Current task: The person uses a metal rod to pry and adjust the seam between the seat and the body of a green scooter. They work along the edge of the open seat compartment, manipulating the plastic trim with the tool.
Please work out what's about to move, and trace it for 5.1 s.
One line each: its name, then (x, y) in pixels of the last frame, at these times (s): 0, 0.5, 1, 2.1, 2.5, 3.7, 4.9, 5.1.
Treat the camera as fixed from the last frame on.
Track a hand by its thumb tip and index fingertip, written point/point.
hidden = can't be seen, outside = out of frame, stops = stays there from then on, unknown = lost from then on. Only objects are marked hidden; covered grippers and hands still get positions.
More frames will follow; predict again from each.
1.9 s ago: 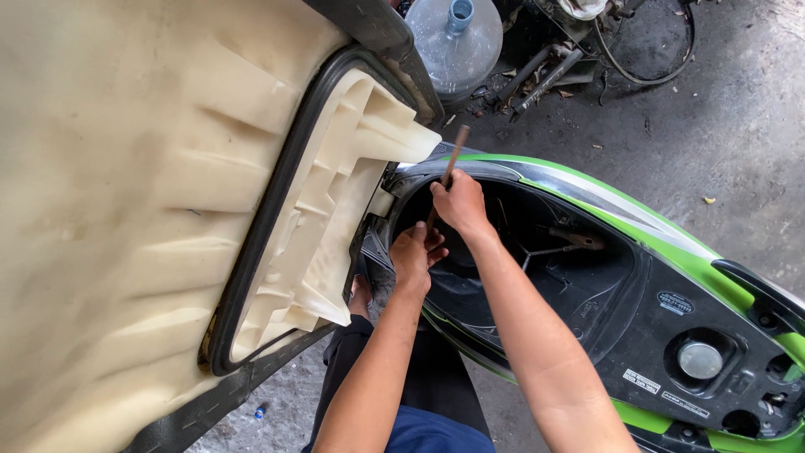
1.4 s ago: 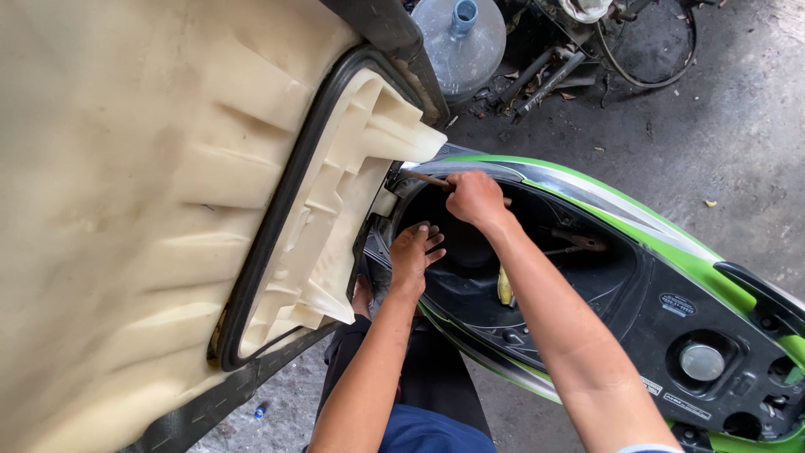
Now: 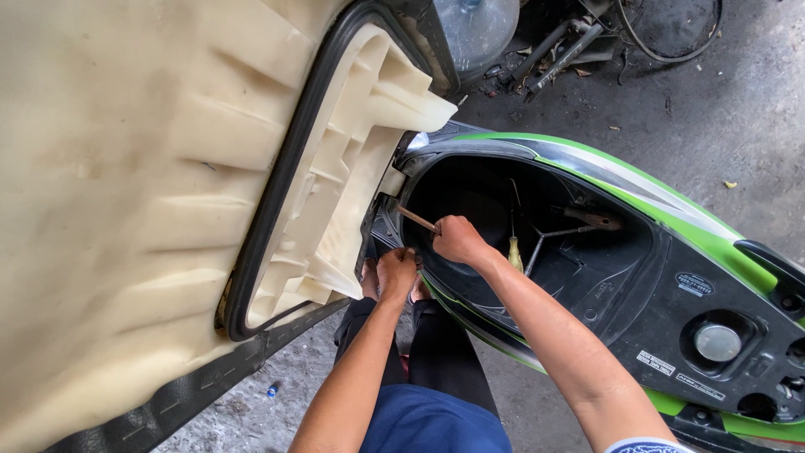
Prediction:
rusty metal T-handle wrench: (443, 232) (428, 238) (414, 246) (457, 245) (450, 246) (439, 246) (414, 239) (415, 247)
left hand: (415, 252)/(419, 253) (415, 251)/(418, 253) (369, 229)/(385, 227) (419, 259)/(402, 245) (416, 259)/(405, 244) (423, 258)/(411, 249) (400, 266)/(409, 252) (398, 265)/(403, 249)
right hand: (440, 236)/(443, 245) (424, 245)/(419, 243) (407, 247)/(420, 251) (448, 249)/(446, 247) (441, 249)/(440, 246) (429, 252)/(431, 247) (410, 250)/(415, 246) (416, 246)/(416, 246)

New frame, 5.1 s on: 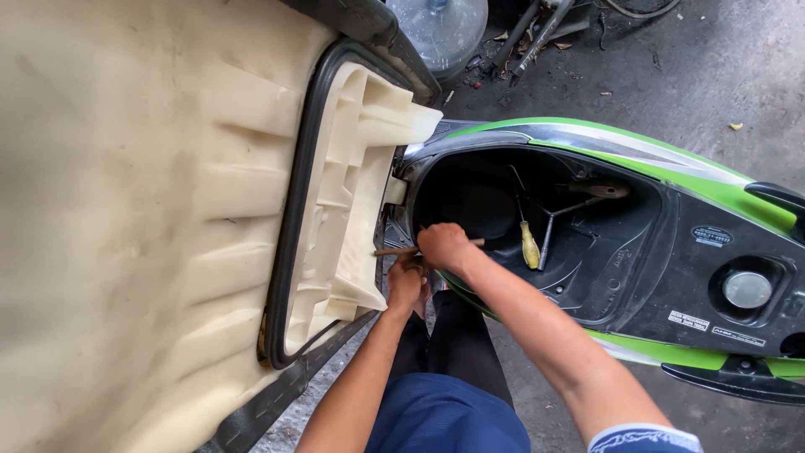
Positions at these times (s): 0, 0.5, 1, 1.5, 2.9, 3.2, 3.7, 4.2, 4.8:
left hand: (416, 268)/(417, 252) (419, 289)/(404, 278) (424, 276)/(433, 284) (426, 281)/(432, 277) (424, 279)/(430, 271) (423, 276)/(429, 268) (399, 262)/(405, 263) (417, 279)/(418, 279) (411, 269)/(422, 267)
right hand: (429, 246)/(430, 246) (431, 245)/(428, 249) (421, 277)/(439, 203) (417, 262)/(420, 200) (428, 252)/(442, 236) (426, 254)/(434, 249) (426, 248)/(426, 254) (428, 247)/(434, 230) (426, 254)/(430, 257)

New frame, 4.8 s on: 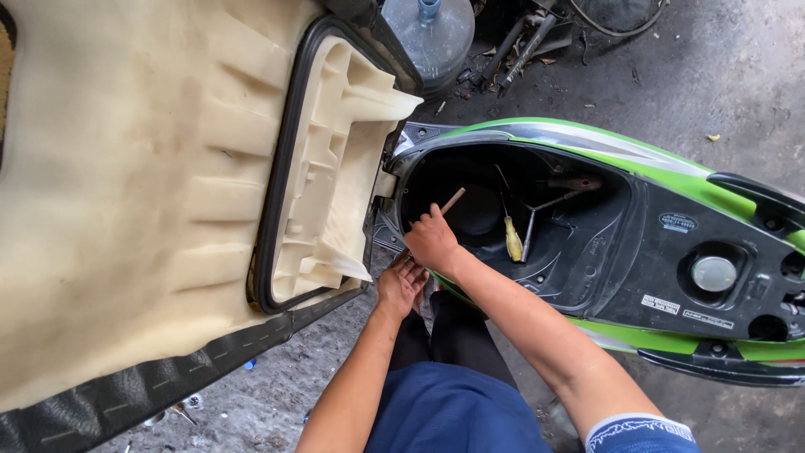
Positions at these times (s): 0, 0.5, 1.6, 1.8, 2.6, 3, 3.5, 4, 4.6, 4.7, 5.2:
rusty metal T-handle wrench: (425, 226) (418, 231) (418, 245) (424, 243) (423, 237) (423, 236) (419, 233) (418, 244) (423, 235) (427, 238) (418, 236)
left hand: (401, 259)/(411, 257) (413, 257)/(416, 267) (411, 279)/(417, 277) (425, 282)/(431, 277) (411, 273)/(413, 267) (418, 274)/(421, 268) (391, 272)/(401, 269) (415, 281)/(418, 277) (408, 274)/(416, 274) (412, 274)/(419, 273) (384, 265)/(387, 259)
right hand: (415, 243)/(418, 246) (417, 237)/(429, 220) (412, 241)/(408, 238) (419, 245)/(445, 225) (416, 241)/(413, 238) (415, 244)/(422, 238) (413, 241)/(414, 242) (412, 251)/(421, 238) (420, 235)/(435, 220) (411, 241)/(435, 237) (419, 238)/(418, 236)

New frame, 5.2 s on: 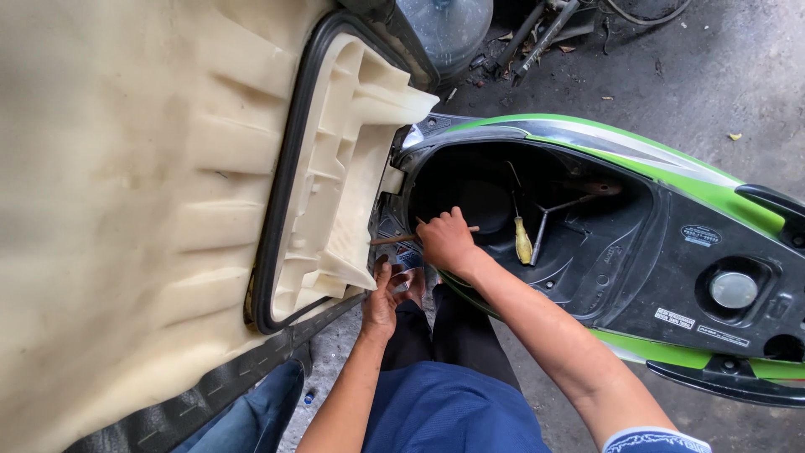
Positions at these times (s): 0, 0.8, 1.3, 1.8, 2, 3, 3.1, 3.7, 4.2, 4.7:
rusty metal T-handle wrench: (424, 235) (437, 246) (436, 241) (421, 236) (429, 242) (448, 249) (474, 241) (486, 173) (476, 163) (468, 162)
left hand: (387, 265)/(390, 258) (402, 271)/(409, 268) (428, 280)/(432, 275) (389, 257)/(397, 260) (383, 252)/(397, 255) (420, 290)/(421, 287) (419, 287)/(418, 284) (421, 243)/(415, 247) stops
right hand: (425, 237)/(424, 235) (421, 256)/(423, 243) (428, 247)/(442, 228) (425, 240)/(421, 234) (426, 244)/(419, 242) (427, 253)/(428, 246) (460, 243)/(455, 227) (476, 173)/(474, 167) (468, 162)/(466, 158) (461, 163)/(461, 162)

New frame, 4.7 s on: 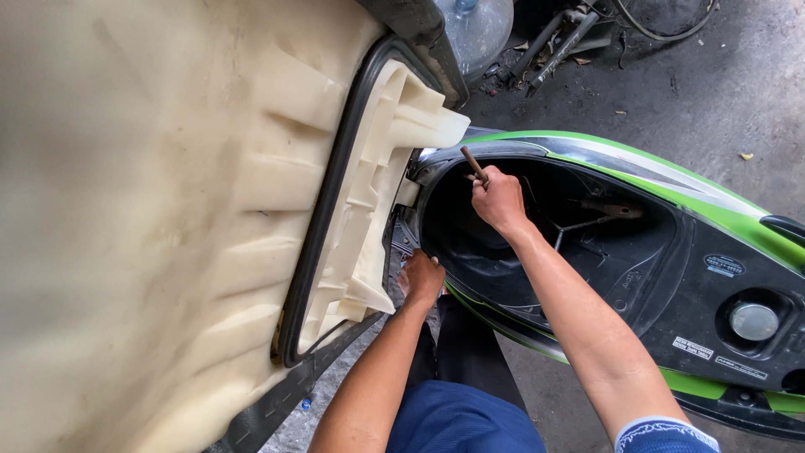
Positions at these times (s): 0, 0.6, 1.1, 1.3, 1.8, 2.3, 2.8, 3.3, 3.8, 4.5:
rusty metal T-handle wrench: (485, 180) (485, 179) (463, 186) (460, 179) (470, 177) (445, 192) (454, 173) (457, 177) (461, 164) (465, 174)
left hand: (433, 258)/(425, 261) (433, 258)/(425, 261) (444, 267)/(435, 271) (443, 239)/(428, 217) (441, 220)/(442, 213) (454, 231)/(456, 227) (410, 200)/(417, 200) (440, 220)/(446, 218) (447, 201)/(442, 192) (436, 192)/(427, 189)
right hand: (478, 182)/(477, 179) (478, 181)/(478, 179) (450, 197)/(449, 197) (446, 194)/(446, 198) (459, 179)/(493, 161) (443, 186)/(443, 165) (436, 189)/(432, 188) (452, 189)/(463, 177) (448, 175)/(447, 172) (468, 191)/(458, 169)

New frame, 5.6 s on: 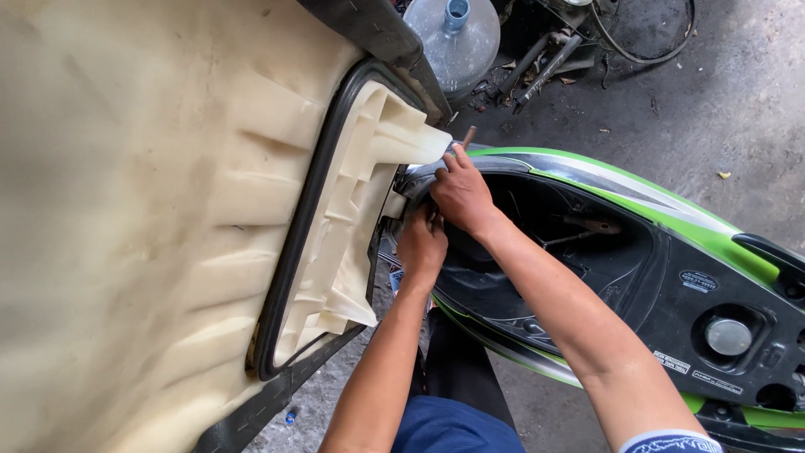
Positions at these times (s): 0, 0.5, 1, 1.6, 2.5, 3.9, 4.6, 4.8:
rusty metal T-handle wrench: (450, 177) (450, 196) (450, 190) (450, 195) (460, 194) (457, 174) (456, 189) (450, 205)
left hand: (436, 214)/(430, 204) (436, 221)/(426, 205) (421, 199)/(415, 202) (428, 221)/(429, 222) (431, 225)/(411, 205) (427, 223)/(414, 201) (427, 227)/(403, 208) (429, 199)/(410, 196)
right hand: (437, 189)/(436, 184) (445, 204)/(451, 186) (452, 201)/(448, 194) (443, 200)/(447, 191) (458, 201)/(452, 180) (440, 192)/(437, 189) (456, 207)/(455, 196) (453, 221)/(451, 205)

